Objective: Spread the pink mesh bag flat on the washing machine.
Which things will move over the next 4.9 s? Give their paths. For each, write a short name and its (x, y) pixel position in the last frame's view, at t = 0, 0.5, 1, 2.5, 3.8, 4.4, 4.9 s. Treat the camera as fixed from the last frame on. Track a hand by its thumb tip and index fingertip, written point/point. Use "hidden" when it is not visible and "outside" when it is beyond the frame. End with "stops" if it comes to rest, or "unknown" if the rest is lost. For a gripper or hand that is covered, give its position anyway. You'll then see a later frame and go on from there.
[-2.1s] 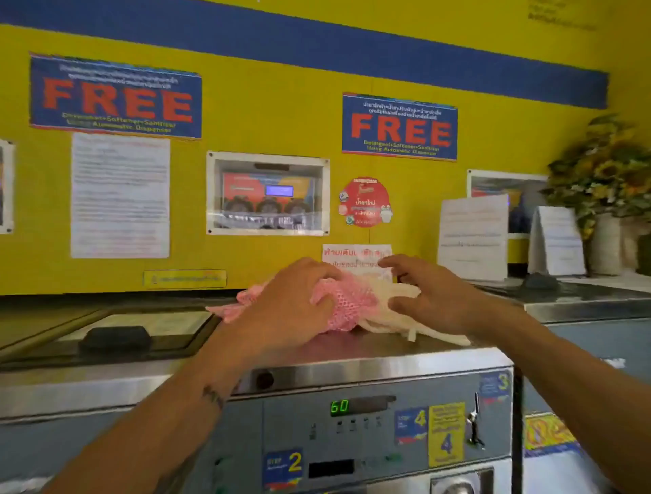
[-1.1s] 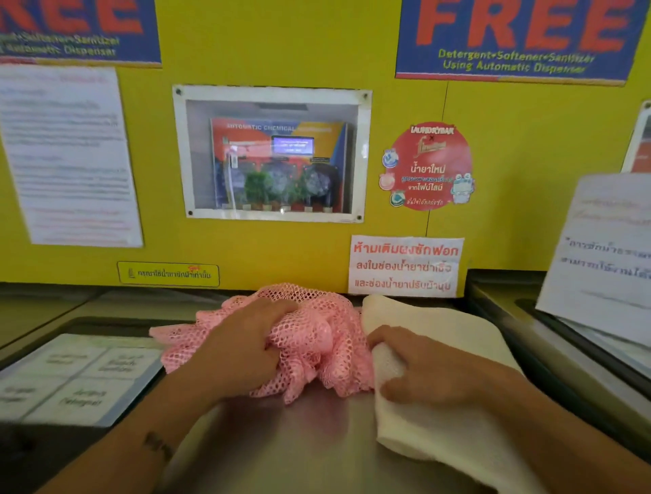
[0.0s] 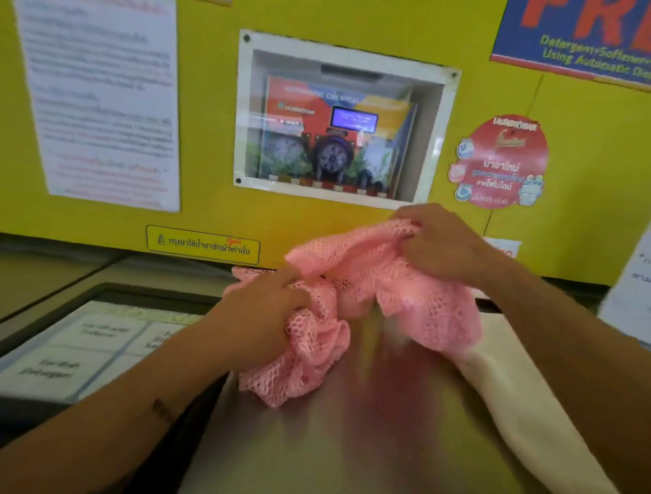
pink mesh bag: (300, 341) (330, 353) (314, 340) (315, 379) (306, 358) (281, 389) (299, 390)
pink mesh bag: (402, 280) (585, 379) (536, 327) stops
left hand: (284, 325)/(314, 314) (322, 349)/(332, 266) (308, 303)/(313, 241) (235, 323)/(232, 298) (205, 356)/(228, 283) (247, 391)/(259, 317) (284, 357)/(274, 313)
right hand: (419, 237)/(401, 240) (515, 320)/(498, 274) (345, 292)/(333, 274) (370, 314)/(345, 308) (399, 385)/(376, 331) (322, 378)/(310, 328) (359, 344)/(371, 344)

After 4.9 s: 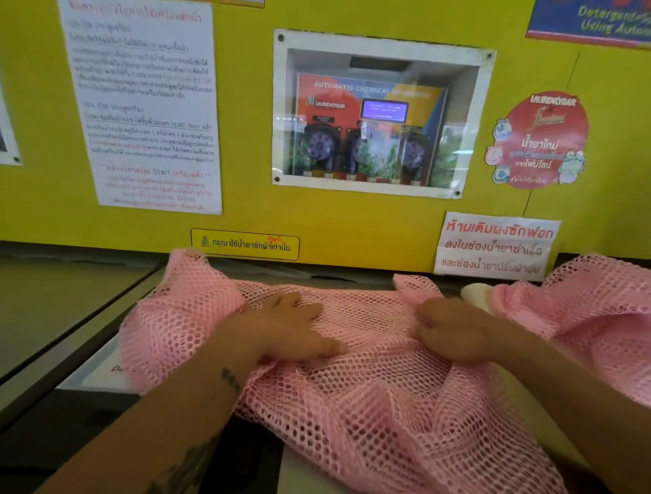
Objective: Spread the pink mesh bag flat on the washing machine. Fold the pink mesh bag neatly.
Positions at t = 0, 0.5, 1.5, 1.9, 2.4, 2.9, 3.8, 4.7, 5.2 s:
pink mesh bag: (356, 377) (335, 362) (249, 420) (255, 397) (219, 378) (218, 403) (279, 398) (303, 413) (303, 413)
pink mesh bag: (590, 311) (590, 311) (590, 311) (590, 311) (590, 311) (590, 311) (590, 311) (590, 311) (641, 351)
left hand: (343, 345)/(322, 305) (312, 302)/(307, 267) (26, 300)/(74, 274) (202, 347)/(180, 293) (167, 345)/(150, 301) (131, 345)/(114, 305) (273, 320)/(252, 292) (385, 270)/(391, 255) (489, 279)/(491, 269)
right hand: (413, 330)/(421, 330) (386, 352)/(384, 309) (275, 323)/(264, 299) (257, 272)/(243, 280) (231, 251)/(234, 248) (244, 329)/(254, 303) (364, 362)/(368, 316) (466, 308)/(453, 257) (601, 315)/(568, 279)

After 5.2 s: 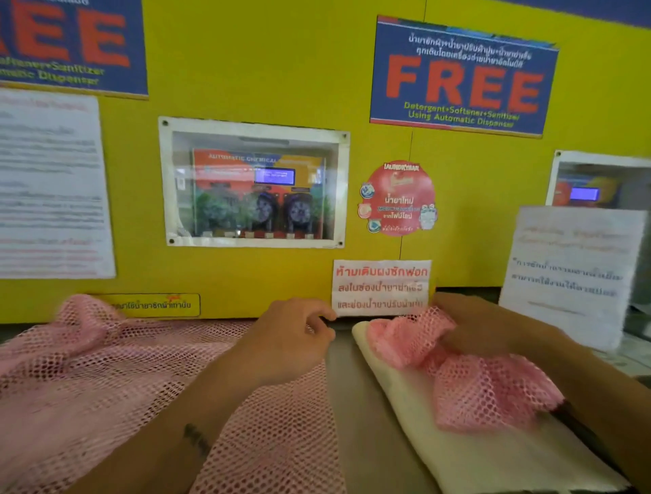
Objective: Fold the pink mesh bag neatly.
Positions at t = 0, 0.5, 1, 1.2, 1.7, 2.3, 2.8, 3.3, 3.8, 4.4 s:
pink mesh bag: (468, 372) (367, 353) (276, 352) (261, 309) (148, 427) (198, 399) (166, 404) (124, 422) (197, 434) (108, 463)
left hand: (334, 323)/(341, 313) (303, 322)/(300, 278) (190, 284)/(200, 256) (125, 227)/(133, 218) outside (116, 371)/(124, 341) (53, 297)/(48, 285) outside/(57, 478) (21, 372)/(50, 388) outside
right hand: (440, 343)/(420, 313) (323, 288)/(328, 265) (342, 314)/(342, 318) (338, 264)/(340, 261) (238, 366)/(225, 356) (255, 393)/(268, 359) (192, 431)/(200, 362) (153, 471)/(146, 440) (231, 357)/(226, 355) (322, 319)/(324, 319)

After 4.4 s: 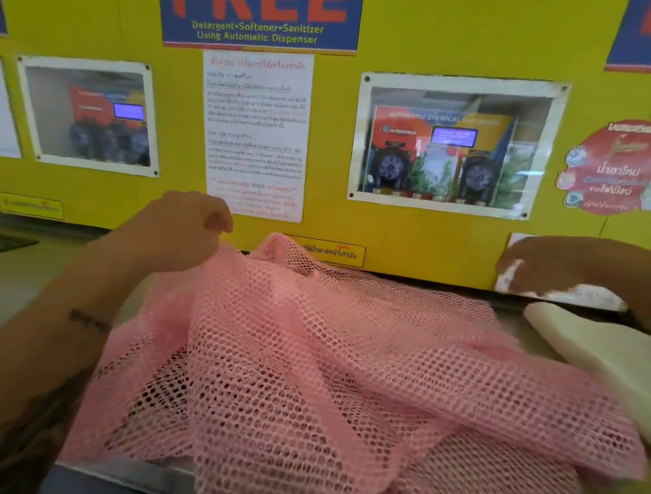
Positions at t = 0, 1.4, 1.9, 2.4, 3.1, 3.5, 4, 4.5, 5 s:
pink mesh bag: (346, 367) (389, 361) (398, 359) (410, 346) (385, 386) (394, 371) (322, 363) (299, 348) (303, 332)
left hand: (211, 229)/(232, 233) (326, 361)/(311, 284) (330, 338)/(335, 327) (345, 314)/(349, 318) (300, 324)/(288, 294) (295, 325)/(301, 304) (264, 281)/(253, 300) (256, 283)/(259, 284) (258, 256)/(251, 248)
right hand: (517, 290)/(514, 290) (450, 325)/(430, 322) (461, 360)/(449, 345) (493, 387)/(469, 363) (438, 344)/(436, 322) (439, 316)/(441, 300) (319, 276)/(314, 287) (297, 276)/(285, 285) (299, 227)/(310, 227)

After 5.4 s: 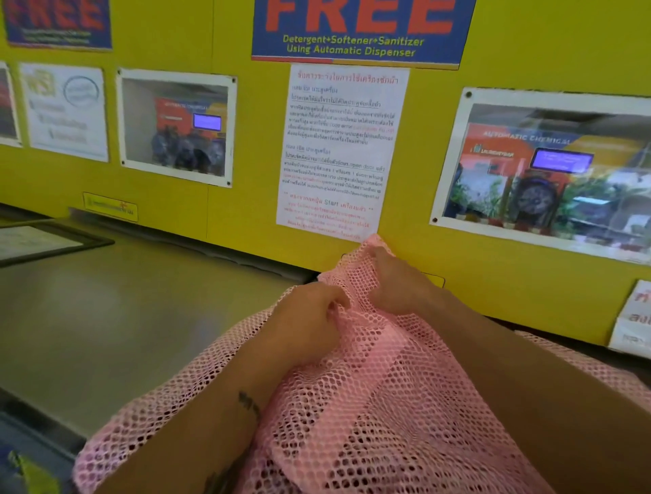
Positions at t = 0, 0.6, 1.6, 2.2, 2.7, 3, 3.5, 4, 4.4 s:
pink mesh bag: (178, 387) (178, 387) (178, 387) (178, 387) (178, 387) (178, 387) (178, 387) outside outside
pink mesh bag: (381, 387) (324, 400) (458, 456) outside outside outside (483, 435) (457, 419) (485, 434)
left hand: (332, 315)/(351, 305) (257, 296)/(265, 277) (328, 348)/(314, 321) (324, 411)/(341, 407) outside outside (633, 449)/(585, 414) (567, 423)/(562, 432) (607, 400)/(581, 383)
right hand: (370, 299)/(367, 255) (362, 290)/(349, 278) outside outside outside outside (623, 376)/(582, 359) (583, 393)/(545, 371) (645, 379)/(642, 378)

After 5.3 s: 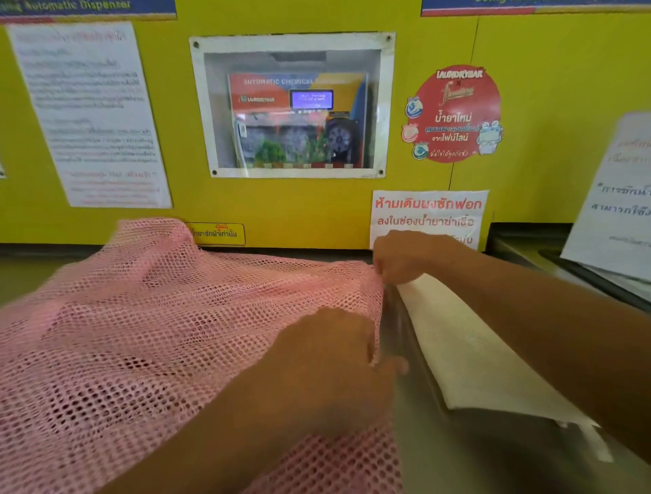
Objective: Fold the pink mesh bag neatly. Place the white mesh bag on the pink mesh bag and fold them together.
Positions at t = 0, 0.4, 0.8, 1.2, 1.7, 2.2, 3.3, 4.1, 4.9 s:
pink mesh bag: (193, 372) (168, 390) (133, 392) (31, 372) (57, 375) (66, 394) (130, 373) (142, 322) (142, 322)
pink mesh bag: (209, 341) (188, 359) (162, 356) (186, 355) (54, 339) (44, 370) (134, 358) (158, 310) (158, 310)
white mesh bag: (478, 356) (478, 356) (478, 356) (478, 356) (478, 356) (478, 356) (478, 356) (478, 356) (468, 339)
left hand: (408, 363)/(373, 354) (374, 388)/(383, 333) (296, 376)/(337, 324) (143, 386)/(163, 320) outside (24, 346)/(46, 313) (131, 325)/(160, 305) (328, 299)/(341, 278) (432, 358)/(405, 330)
right hand: (383, 276)/(385, 277) (373, 293)/(358, 282) (357, 265)/(362, 259) (285, 235)/(285, 233) (130, 197)/(127, 185) (104, 282)/(130, 279) (232, 301)/(265, 279) (430, 275)/(437, 246) (439, 302)/(437, 280)

